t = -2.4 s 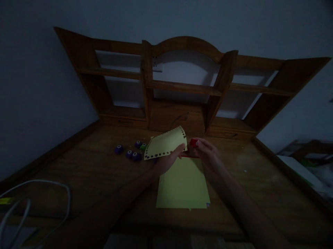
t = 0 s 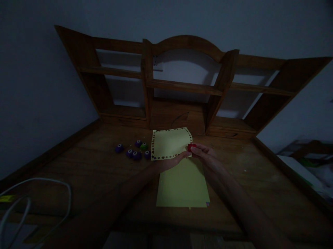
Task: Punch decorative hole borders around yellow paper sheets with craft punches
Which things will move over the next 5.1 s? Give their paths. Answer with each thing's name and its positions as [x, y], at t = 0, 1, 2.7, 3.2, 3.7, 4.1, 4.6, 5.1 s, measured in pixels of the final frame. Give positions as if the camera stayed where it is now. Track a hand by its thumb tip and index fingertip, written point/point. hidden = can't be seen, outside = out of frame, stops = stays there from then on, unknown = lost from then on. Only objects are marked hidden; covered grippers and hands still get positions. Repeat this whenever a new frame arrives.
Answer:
yellow sheet with punched border: [171, 143] [168, 147] hidden [164, 145] [165, 139] [167, 140] stops
red craft punch: [191, 148] [188, 149] [201, 149] [198, 147] [193, 143] [194, 143] [190, 146] [189, 149]
left hand: [189, 151]/[186, 140] [193, 151]/[193, 147] unknown
right hand: [192, 149]/[190, 145] [189, 151]/[189, 147] [200, 144]/[202, 154] [201, 140]/[196, 147] [197, 143]/[194, 142] [197, 144]/[194, 142] [193, 148]/[190, 143] [191, 152]/[190, 146]

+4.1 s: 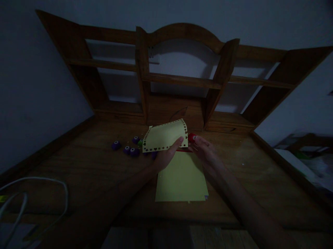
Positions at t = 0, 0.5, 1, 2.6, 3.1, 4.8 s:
yellow sheet with punched border: [164, 136] [165, 135] [167, 134] [167, 137] [167, 143] hidden
red craft punch: [192, 138] [188, 142] [188, 145] [189, 144] [187, 146] [191, 139]
left hand: [182, 139]/[179, 131] [182, 138]/[179, 131] [182, 140]/[181, 134] [194, 150]/[194, 147] [195, 150]/[195, 144] unknown
right hand: [195, 139]/[192, 137] [191, 144]/[189, 139] [190, 147]/[188, 141] [190, 146]/[189, 142] [187, 149]/[187, 143] [196, 138]/[190, 136]

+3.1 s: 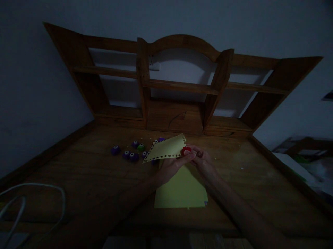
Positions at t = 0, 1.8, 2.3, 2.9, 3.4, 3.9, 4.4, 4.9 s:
yellow sheet with punched border: [166, 148] hidden [165, 141] [168, 144] [162, 149] stops
red craft punch: [186, 151] [190, 144] [193, 143] [200, 148] [197, 149] [194, 150] stops
right hand: [186, 154]/[186, 147] [195, 142]/[189, 140] [200, 139]/[190, 140] [200, 143]/[197, 149] [198, 141]/[197, 152] [196, 142]/[192, 152] stops

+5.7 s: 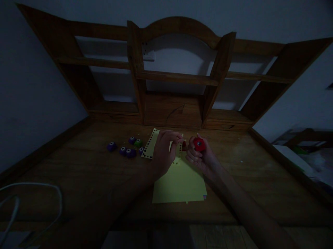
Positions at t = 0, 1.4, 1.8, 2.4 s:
yellow sheet with punched border: [155, 142] [155, 142] [155, 142] [166, 148]
red craft punch: [199, 145] [204, 142] [198, 140] [192, 140]
left hand: [179, 140]/[179, 143] [122, 158]/[121, 152] [138, 177]/[143, 169] [153, 151]/[151, 161]
right hand: [198, 134]/[195, 147] [206, 132]/[204, 146] [201, 132]/[198, 144] [197, 138]/[194, 137]

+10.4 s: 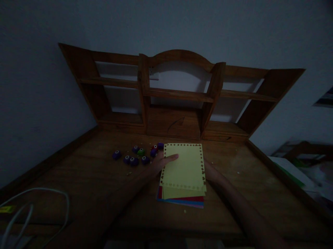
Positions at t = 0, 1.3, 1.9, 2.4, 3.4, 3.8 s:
yellow sheet with punched border: [183, 167] [185, 188] stops
stack of colored paper with yellow top: [182, 196] [160, 194] stops
left hand: [178, 156]/[179, 154] [180, 167]/[181, 166] [177, 168]/[182, 165] [175, 170]/[181, 167] [176, 172]/[183, 169] [178, 169]/[183, 168]
right hand: [190, 166]/[185, 163] [195, 169]/[192, 169] [194, 172]/[187, 167] [194, 173]/[187, 169] [194, 174]/[188, 171] [195, 174]/[187, 169]

